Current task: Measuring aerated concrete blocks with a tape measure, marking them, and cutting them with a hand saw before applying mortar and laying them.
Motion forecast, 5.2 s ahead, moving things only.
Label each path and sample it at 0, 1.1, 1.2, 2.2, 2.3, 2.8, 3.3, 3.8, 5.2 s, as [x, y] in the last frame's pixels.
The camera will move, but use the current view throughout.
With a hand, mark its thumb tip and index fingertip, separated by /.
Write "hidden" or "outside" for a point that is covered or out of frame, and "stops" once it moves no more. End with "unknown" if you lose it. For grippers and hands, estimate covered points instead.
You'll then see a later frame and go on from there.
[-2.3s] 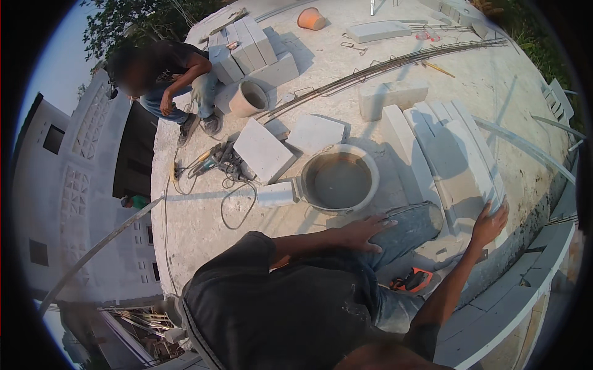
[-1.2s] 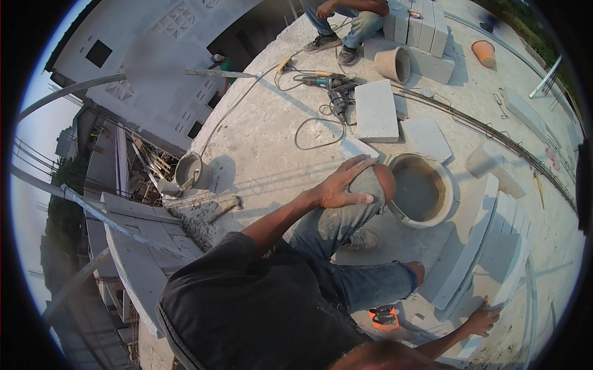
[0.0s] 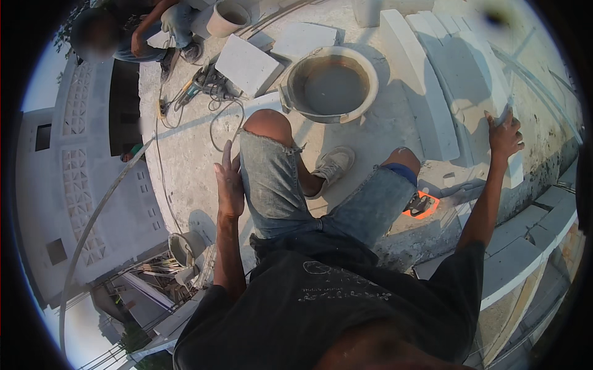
small mortar bucket with wire handle: [183, 249] [183, 249] [183, 249] [183, 249] [183, 249] [183, 249] [183, 249] [186, 241] [227, 190]
left hand: [212, 164]/[231, 144] [381, 88]/[371, 38] [409, 94]/[409, 46] unknown
right hand: [488, 114]/[508, 107] [438, 215]/[456, 206] [441, 226]/[453, 222] [352, 292]/[364, 305] [331, 298]/[339, 311] [202, 253]/[207, 248] [188, 228]/[198, 225] [185, 233]/[192, 230] [209, 195]/[226, 191]

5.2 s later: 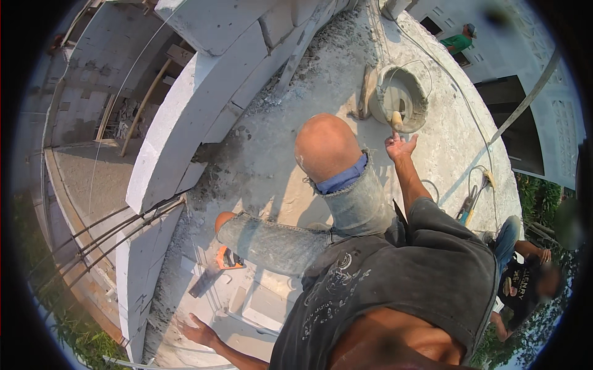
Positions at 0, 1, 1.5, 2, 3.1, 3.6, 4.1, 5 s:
pointed masonry trowel: [397, 111] hidden hidden hidden [397, 146] [408, 147] [406, 151] [157, 131]
left hand: [189, 315]/[173, 319] [210, 334]/[203, 340] [210, 333]/[200, 339] [204, 326]/[194, 335] [210, 337]/[205, 343] [209, 340]/[205, 346] [208, 337]/[203, 342] [212, 335]/[204, 341]
right hand: [418, 133]/[401, 135] [208, 246]/outside [240, 141]/[240, 70] [212, 215]/[192, 186] [393, 162]/[396, 150] [413, 167]/[419, 159] [408, 173]/[409, 178] [183, 141]/[170, 119]

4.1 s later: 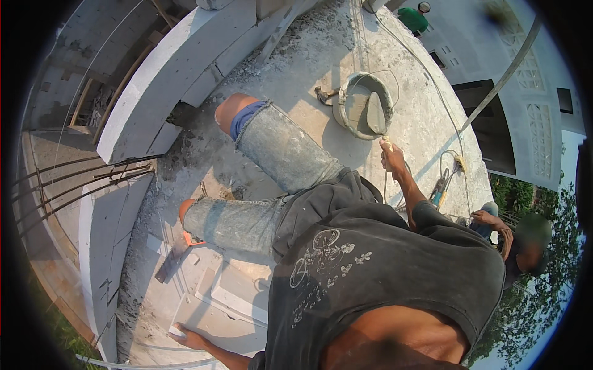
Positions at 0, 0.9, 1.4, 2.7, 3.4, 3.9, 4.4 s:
pointed masonry trowel: [378, 121] [133, 86] [126, 82] [385, 102] [364, 121] [369, 120] [375, 121]
right hand: [381, 141]/[382, 148] [169, 75]/[161, 58] [165, 62]/[148, 55] [391, 126]/[394, 127] [366, 123]/[372, 128] [374, 139]/[374, 141] [384, 141]/[380, 147]

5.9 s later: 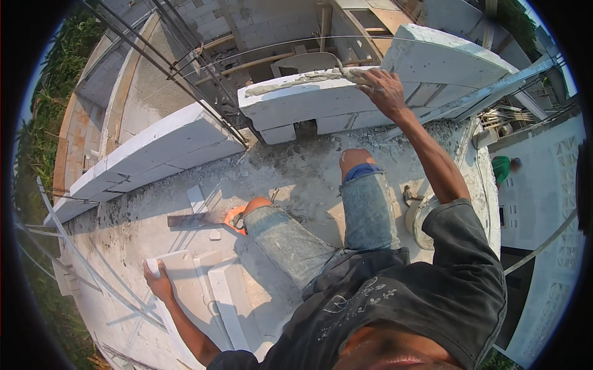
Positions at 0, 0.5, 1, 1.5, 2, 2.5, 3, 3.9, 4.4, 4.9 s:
pointed masonry trowel: [322, 67] [285, 76] [282, 82] [377, 91] [412, 169] [444, 236] [430, 229] [433, 152] [417, 87] [405, 85]
right hand: [359, 88]/[357, 74] [320, 87]/[311, 71] [318, 91]/[309, 81] [383, 121]/[391, 109] [418, 194]/[423, 184] [445, 252]/[451, 255] [431, 240]/[426, 248] [440, 192]/[447, 184] [438, 116]/[435, 124] [424, 112]/[422, 118]

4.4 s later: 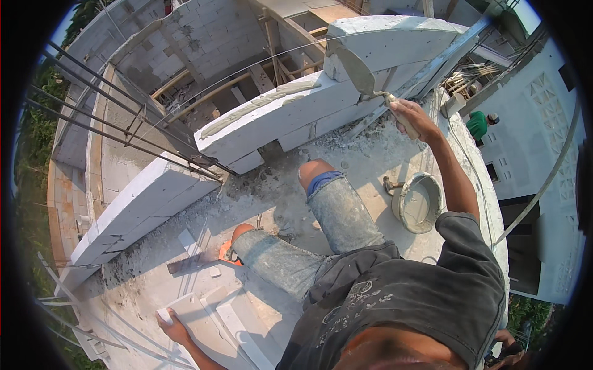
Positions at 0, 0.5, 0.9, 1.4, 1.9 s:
pointed masonry trowel: [364, 80] [353, 82] [420, 166] [429, 214] [425, 226]
right hand: [392, 103]/[392, 112] [378, 103]/[378, 110] [435, 186]/[438, 184] [439, 224]/[441, 220] [424, 250]/[430, 251]

